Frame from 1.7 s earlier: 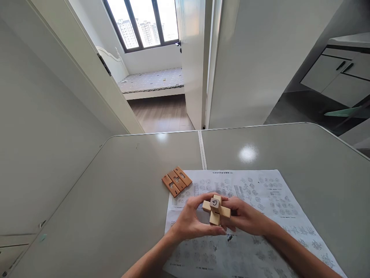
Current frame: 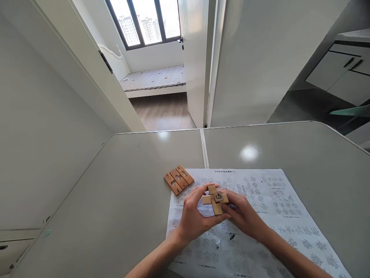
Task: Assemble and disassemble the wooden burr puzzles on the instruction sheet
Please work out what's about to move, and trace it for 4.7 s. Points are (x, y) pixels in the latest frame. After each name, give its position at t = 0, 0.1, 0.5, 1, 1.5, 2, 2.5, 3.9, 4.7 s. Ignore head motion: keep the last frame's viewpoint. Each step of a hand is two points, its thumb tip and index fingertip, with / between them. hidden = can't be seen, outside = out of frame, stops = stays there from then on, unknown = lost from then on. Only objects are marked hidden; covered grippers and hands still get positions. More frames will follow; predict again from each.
left hand: (231, 218)/(219, 188) (231, 218)/(218, 188) (229, 214)/(216, 190) (230, 212)/(214, 190) (230, 215)/(216, 189) (227, 213)/(217, 188) (229, 215)/(217, 190) (204, 198)/(215, 215) (224, 212)/(215, 187)
right hand: (218, 202)/(212, 201) (218, 202)/(213, 203) (218, 203)/(219, 210) (219, 204)/(216, 208) (220, 202)/(214, 205) (218, 202)/(213, 199) (220, 201)/(214, 190) (217, 213)/(214, 193) (222, 197)/(212, 199)

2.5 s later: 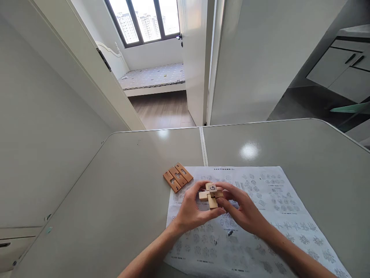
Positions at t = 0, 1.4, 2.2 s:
left hand: (226, 211)/(215, 187) (202, 195)/(213, 212) (222, 209)/(213, 185)
right hand: (219, 199)/(212, 187) (215, 210)/(212, 190) (220, 194)/(211, 196)

